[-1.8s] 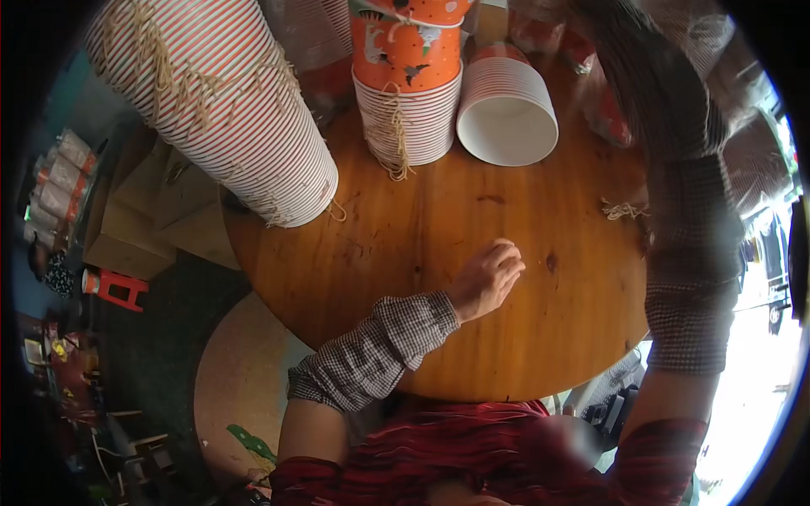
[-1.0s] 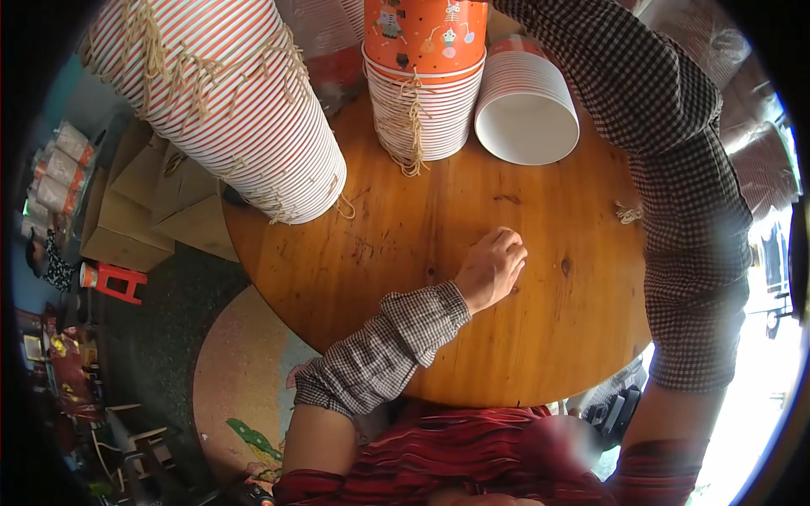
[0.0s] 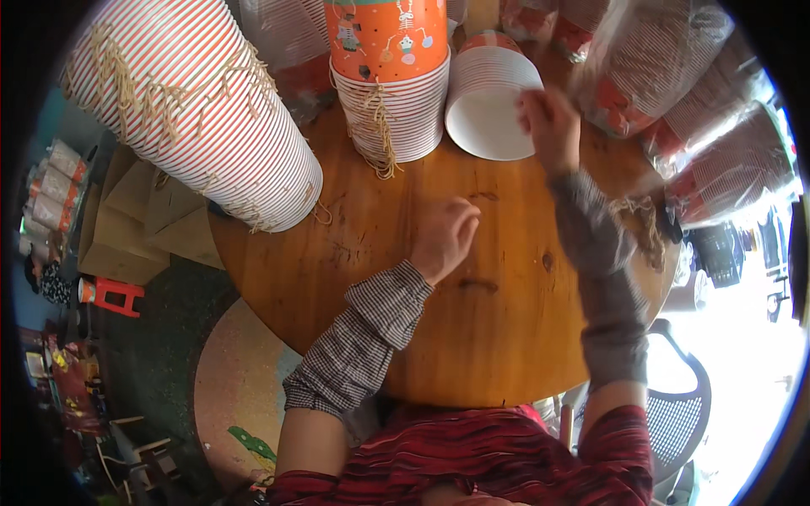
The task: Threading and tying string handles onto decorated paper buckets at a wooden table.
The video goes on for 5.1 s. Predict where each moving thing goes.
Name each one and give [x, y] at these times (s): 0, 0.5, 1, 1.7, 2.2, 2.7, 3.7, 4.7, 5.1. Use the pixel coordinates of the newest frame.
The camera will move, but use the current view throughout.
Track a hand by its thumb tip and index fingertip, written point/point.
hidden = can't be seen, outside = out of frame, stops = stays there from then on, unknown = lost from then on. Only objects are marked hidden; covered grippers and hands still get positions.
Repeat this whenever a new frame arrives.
left hand: [477, 219]/[475, 212] [348, 123]/[336, 113] [368, 108]/[359, 107] [339, 98]/[332, 88] [352, 116]/[352, 111] [364, 102]/[352, 99] [343, 88]/[336, 87] [371, 104]/[344, 93] [379, 123]/[376, 115]
right hand: [527, 97]/[522, 97] [491, 175]/[486, 174] stops

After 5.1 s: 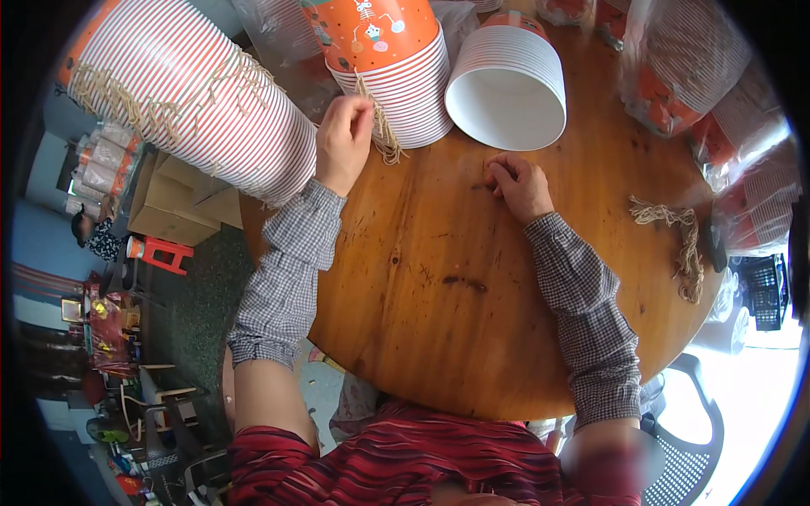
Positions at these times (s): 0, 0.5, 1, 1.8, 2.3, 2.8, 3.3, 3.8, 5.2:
orange decorated paper bucket: [505, 102] [505, 102] [505, 102] [521, 106] [502, 132] [503, 135] [515, 141] stops
bundle of tan strings: [683, 233] [683, 233] [683, 233] [683, 233] [683, 233] [683, 233] [674, 223] [672, 225] [632, 247]
left hand: [373, 112]/[368, 104] [370, 93]/[352, 82] [359, 143]/[352, 131] [476, 118]/[463, 116] [468, 158]/[469, 156] [472, 172]/[475, 174] [475, 179]/[470, 167] [474, 178]/[470, 174] [505, 218]/[503, 217]
right hand: [495, 167]/[493, 168] [496, 166]/[493, 167] [504, 161]/[501, 163] [565, 134]/[578, 136] [562, 167]/[564, 148] [674, 211]/[678, 207] [680, 214]/[681, 211] [680, 216]/[681, 209] [664, 219]/[666, 212]

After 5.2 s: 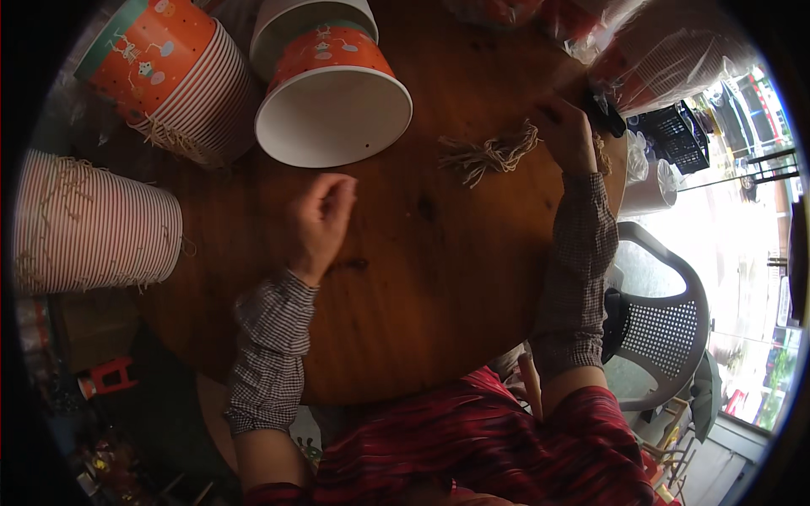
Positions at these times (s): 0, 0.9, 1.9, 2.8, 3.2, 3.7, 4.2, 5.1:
piece of tan string: hidden [480, 156] [386, 258] [385, 269] [389, 270] [391, 267] [387, 266] [426, 204]
bundle of tan strings: [509, 149] [565, 123] stops
left hand: [353, 183]/[352, 182] [477, 186]/[470, 180] [354, 203]/[347, 206] [355, 206]/[350, 218] [354, 209]/[351, 212] [331, 201]/[341, 207] [350, 208]/[349, 224] [349, 204]/[342, 197]
right hand: [536, 108]/[536, 101] [489, 155]/[480, 134] [369, 189]/[363, 195] [370, 220]/[369, 214] [373, 218]/[376, 211] [380, 207]/[381, 205] [370, 219]/[371, 214] [430, 152]/[426, 150]

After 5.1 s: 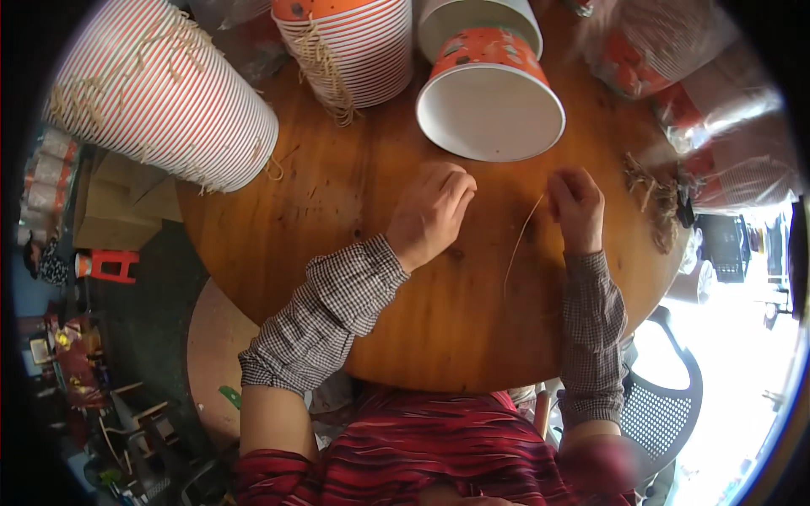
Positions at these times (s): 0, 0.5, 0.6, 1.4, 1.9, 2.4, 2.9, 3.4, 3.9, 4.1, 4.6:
orange decorated paper bucket: [490, 97] [464, 91] [476, 99] [470, 110] [466, 114] [452, 117] [436, 121] [427, 111] [426, 109] [426, 108] [433, 95]
piece of tan string: [526, 224] [525, 242] [526, 224] [480, 183] [482, 188] [483, 193] [505, 207] [496, 196] [501, 186] [511, 182] [516, 175]
left hand: [469, 196]/[468, 187] [478, 166]/[474, 143] [469, 166]/[470, 148] [467, 191]/[469, 167] [473, 196]/[482, 172] [474, 185]/[479, 175] [498, 204]/[504, 199] [486, 192]/[497, 187] [485, 190]/[495, 185] [492, 185]/[505, 176] [503, 172]/[503, 163]
right hand: [548, 180]/[544, 177] [512, 172]/[508, 171] [507, 178]/[505, 176] [490, 191]/[488, 187] [488, 193]/[486, 189] [489, 191]/[488, 185] [488, 197]/[490, 175] [495, 196]/[499, 171] [510, 187]/[506, 180] [520, 180]/[515, 183] [541, 165]/[533, 166]

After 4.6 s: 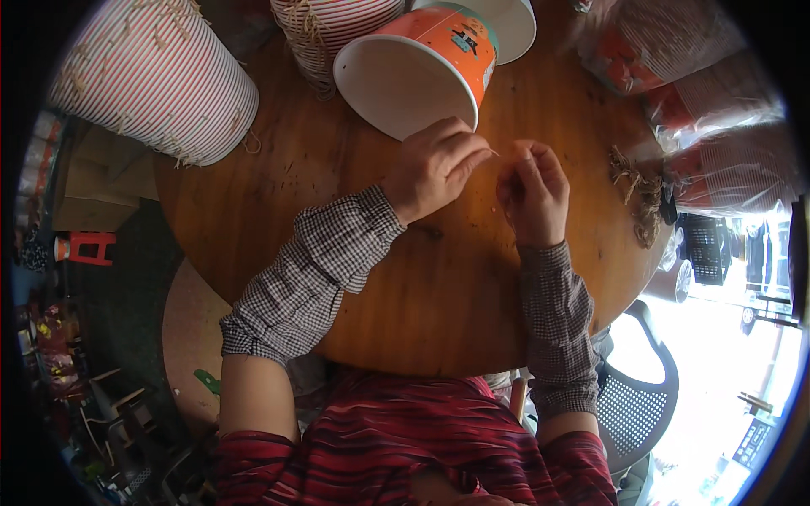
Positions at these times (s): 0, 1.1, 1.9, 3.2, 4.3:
orange decorated paper bucket: [418, 70] [422, 73] [422, 74] [437, 83] [429, 78]
piece of tan string: [499, 156] [507, 177] [505, 176] [498, 168] [493, 174]
left hand: [485, 151]/[485, 142] [481, 143]/[480, 143] [480, 149]/[483, 148] [484, 160]/[487, 161] [483, 162]/[481, 159]
right hand: [525, 147]/[516, 148] [493, 172]/[499, 165] [527, 161]/[538, 168] [499, 169]/[500, 167] [504, 168]/[505, 161]

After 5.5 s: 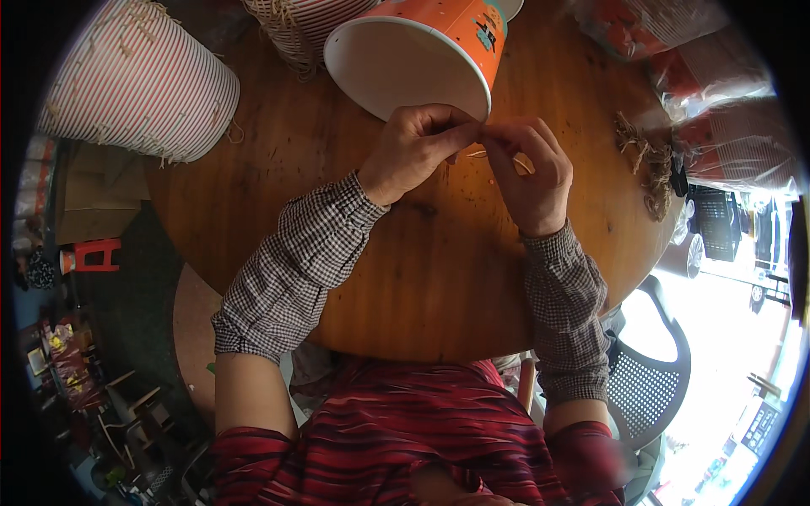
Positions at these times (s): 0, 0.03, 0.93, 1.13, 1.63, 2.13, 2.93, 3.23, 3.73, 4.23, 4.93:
orange decorated paper bucket: [419, 54] [419, 54] [415, 52] [409, 55] [400, 57] [403, 58] [401, 52] [405, 50] [409, 42] [417, 43] [410, 45]
piece of tan string: [485, 152] [485, 152] [490, 142] [491, 141] [490, 129] [478, 137] [479, 153] [490, 158] [462, 189] [470, 197] [446, 198]
left hand: [478, 129]/[483, 133] [478, 129]/[482, 133] [475, 128]/[477, 125] [472, 126]/[474, 123] [448, 120]/[449, 117] [468, 133]/[487, 140] [471, 135]/[483, 140] [479, 140]/[489, 144] [441, 108]/[451, 106] [451, 114]/[467, 114] [450, 118]/[455, 114]
right hand: [492, 138]/[493, 129] [492, 139]/[493, 130] [505, 130]/[502, 130] [512, 128]/[509, 133] [513, 123]/[511, 125] [489, 138]/[489, 136] [497, 189]/[491, 182] [513, 192]/[508, 185] [503, 271]/[489, 266] [508, 239]/[500, 236] [460, 272]/[454, 273]

